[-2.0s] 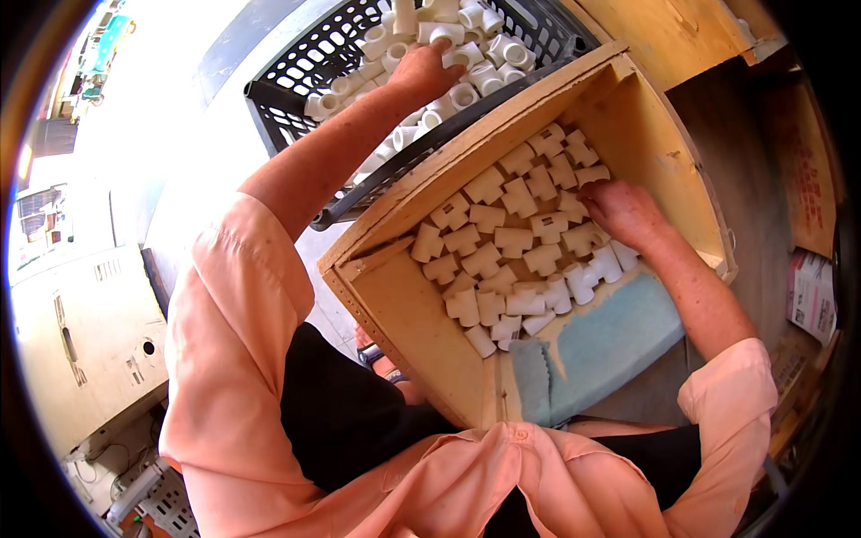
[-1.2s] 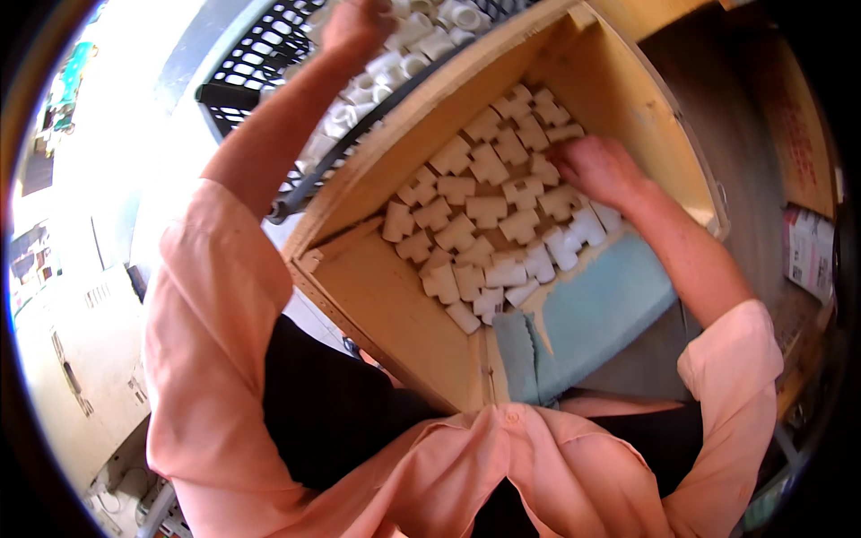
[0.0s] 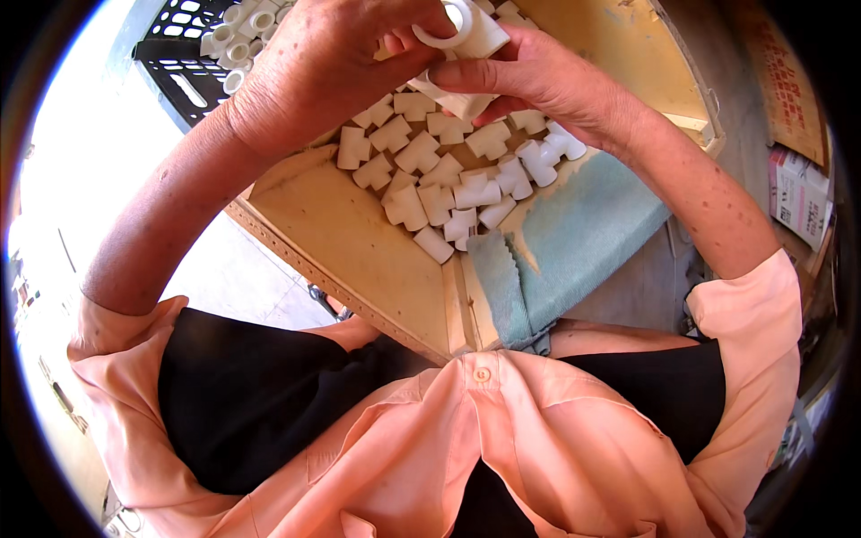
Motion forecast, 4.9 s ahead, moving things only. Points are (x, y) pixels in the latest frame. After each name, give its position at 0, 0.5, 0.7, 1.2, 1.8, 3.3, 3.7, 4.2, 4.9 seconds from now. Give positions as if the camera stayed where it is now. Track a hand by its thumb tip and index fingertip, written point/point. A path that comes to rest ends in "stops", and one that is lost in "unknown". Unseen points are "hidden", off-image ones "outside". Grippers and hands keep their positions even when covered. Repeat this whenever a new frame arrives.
white plastic tee fitting: (457, 91) (508, 121) (518, 130) (520, 131) (520, 131) hidden hidden hidden hidden
white plastic tee fitting: (464, 28) (448, 56) (449, 62) (446, 66) (441, 110) (477, 141) (485, 156) stops
left hand: (432, 52)/(433, 32) (414, 75)/(421, 54) (415, 84)/(423, 64) (413, 88)/(424, 68) (417, 105)/(432, 91) (396, 142)/(432, 88) (399, 142)/(429, 95) outside (228, 29)/(242, 10)
right hand: (436, 76)/(428, 64) (501, 110)/(496, 104) (508, 108)/(511, 108) (518, 112)/(518, 110) (462, 91)/(426, 68) (487, 128)/(487, 124) (491, 143)/(490, 137) (492, 107)/(495, 105) (494, 116)/(494, 112)

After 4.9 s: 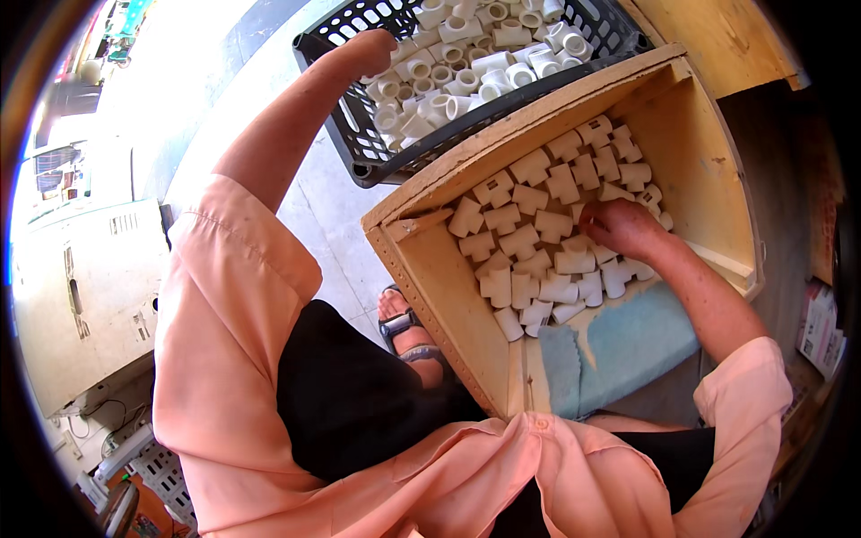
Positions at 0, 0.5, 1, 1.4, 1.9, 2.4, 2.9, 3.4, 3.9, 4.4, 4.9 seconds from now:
white plastic tee fitting: hidden hidden hidden hidden (527, 180) (527, 256) (527, 272) (529, 253) (536, 260) stops
white plastic tee fitting: hidden hidden hidden (399, 63) (458, 189) (484, 288) (483, 285) (508, 272) (513, 272) (503, 259) (499, 266)
left hand: (379, 63)/(393, 48) (376, 65)/(381, 58) (379, 53)/(376, 51) (398, 39)/(393, 36) (509, 118)/(502, 102) (532, 243)/(530, 230) (533, 252)/(535, 244) (554, 225)/(549, 213) (551, 226)/(549, 213) (517, 242)/(533, 234) (495, 227)/(513, 228)
right hand: (589, 228)/(588, 224) (586, 226)/(586, 225) (592, 222)/(590, 220) (589, 212)/(591, 208) (615, 140)/(590, 121) (555, 249)/(555, 209) (545, 267)/(547, 243) (542, 249)/(545, 235) (550, 248)/(547, 235) (541, 232)/(531, 212) (523, 245)/(520, 226)

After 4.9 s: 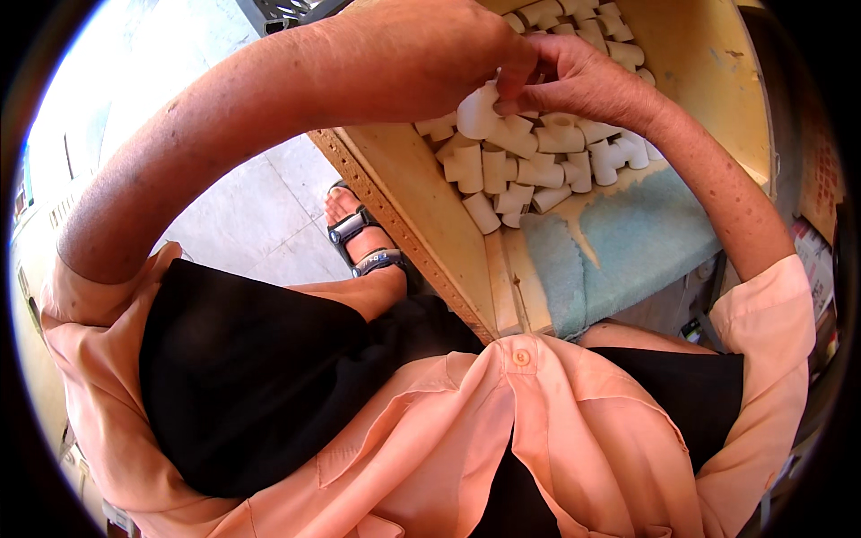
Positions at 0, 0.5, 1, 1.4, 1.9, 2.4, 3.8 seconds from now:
white plastic tee fitting: (482, 110) (471, 102) (453, 124) (442, 134) stops
left hand: (467, 75)/(490, 80) (539, 52)/(563, 20) (513, 36)/(551, 8) (508, 36)/(538, 12) (502, 36)/(542, 14) outside outside
right hand: (503, 106)/(496, 85) (475, 99)/(474, 73) (441, 99)/(428, 95) (444, 110)/(445, 110) (468, 66)/(469, 70) (605, 32)/(591, 29) (615, 51)/(603, 44)

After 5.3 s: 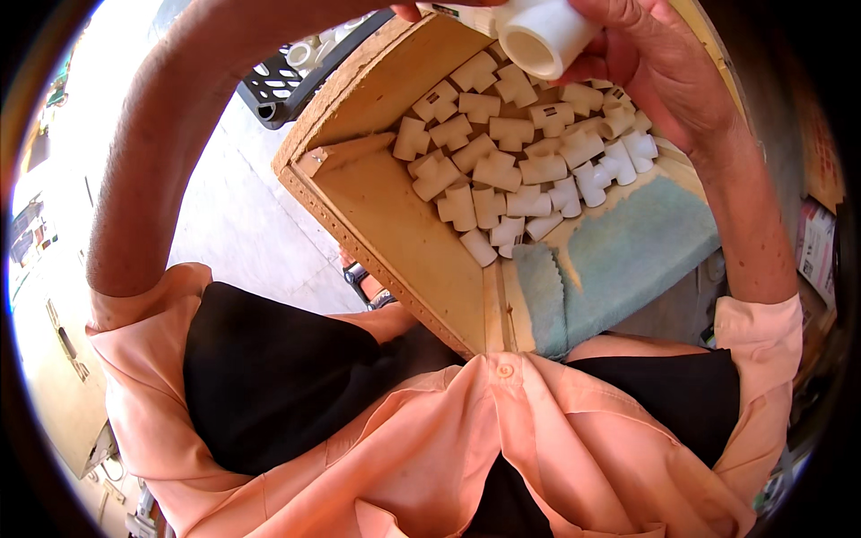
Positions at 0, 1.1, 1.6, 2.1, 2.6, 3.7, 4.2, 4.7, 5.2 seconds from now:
white plastic tee fitting: (543, 34) (420, 137) (414, 141) (406, 150) stops
white plastic tee fitting: (464, 15) hidden hidden hidden (460, 117) (434, 127) (437, 132) (426, 113) (426, 113)
left hand: outside outside outside outside (454, 101)/(494, 78) (438, 56)/(478, 12) (437, 59)/(479, 8) outside outside
right hand: outside (422, 122)/(424, 108) (424, 127)/(416, 120) (422, 117)/(414, 115) (482, 75)/(470, 92) (445, 120)/(454, 110) (451, 116)/(449, 105) (474, 117)/(458, 106) (480, 130)/(463, 122)

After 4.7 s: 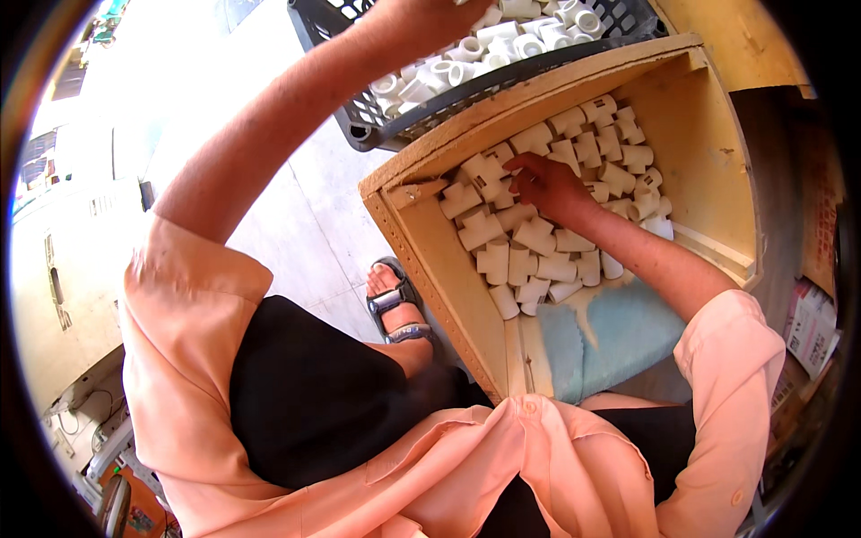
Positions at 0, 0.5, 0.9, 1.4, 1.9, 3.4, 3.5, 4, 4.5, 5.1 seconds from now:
white plastic tee fitting: hidden hidden hidden hidden hidden hidden hidden hidden (575, 194) (525, 191)
left hand: outside (448, 9)/(460, 6) (452, 27)/(463, 14) (459, 26)/(467, 18) (469, 7)/outside outside outside (550, 29)/(545, 29) (547, 34)/(547, 30) unknown
right hand: (518, 182)/(504, 169) (522, 195)/(507, 185) (519, 195)/(508, 188) (517, 194)/(507, 189) (517, 192)/(506, 188) (558, 119)/(553, 98) (564, 109)/(576, 65) (553, 86)/(576, 34) (592, 156)/(559, 165) (516, 196)/(519, 178)

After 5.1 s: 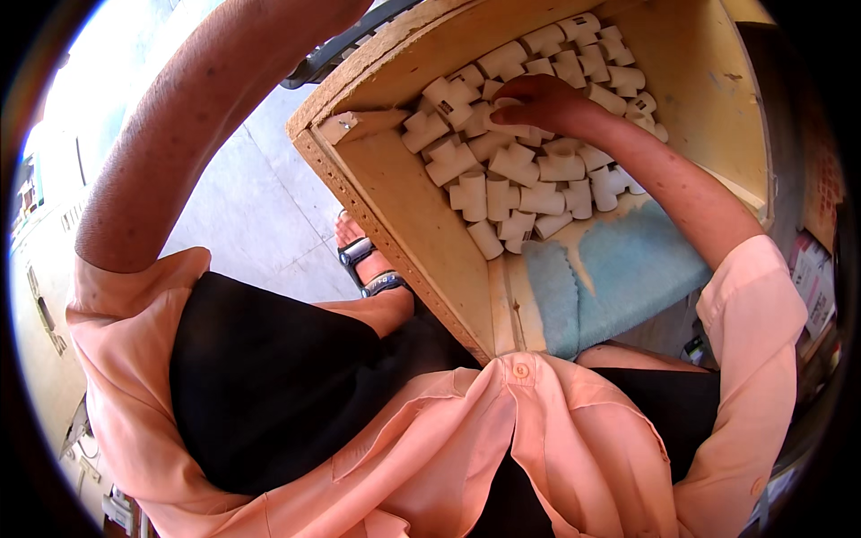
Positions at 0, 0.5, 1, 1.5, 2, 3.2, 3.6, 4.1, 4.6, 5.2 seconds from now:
white plastic tee fitting: (506, 116) (484, 125) (484, 128) (486, 124) (493, 131) (481, 126) (477, 139) (487, 136) (487, 136) hidden
white plastic tee fitting: hidden hidden hidden hidden hidden hidden hidden hidden (535, 96) (551, 101)
right hand: (495, 121)/(498, 102) (487, 126)/(483, 106) (485, 131)/(483, 105) (509, 149)/(510, 117) (520, 149)/(510, 112) (493, 132)/(507, 114) (492, 140)/(503, 123) (509, 98)/(509, 94) (570, 46)/(539, 69) (548, 81)/(560, 99)

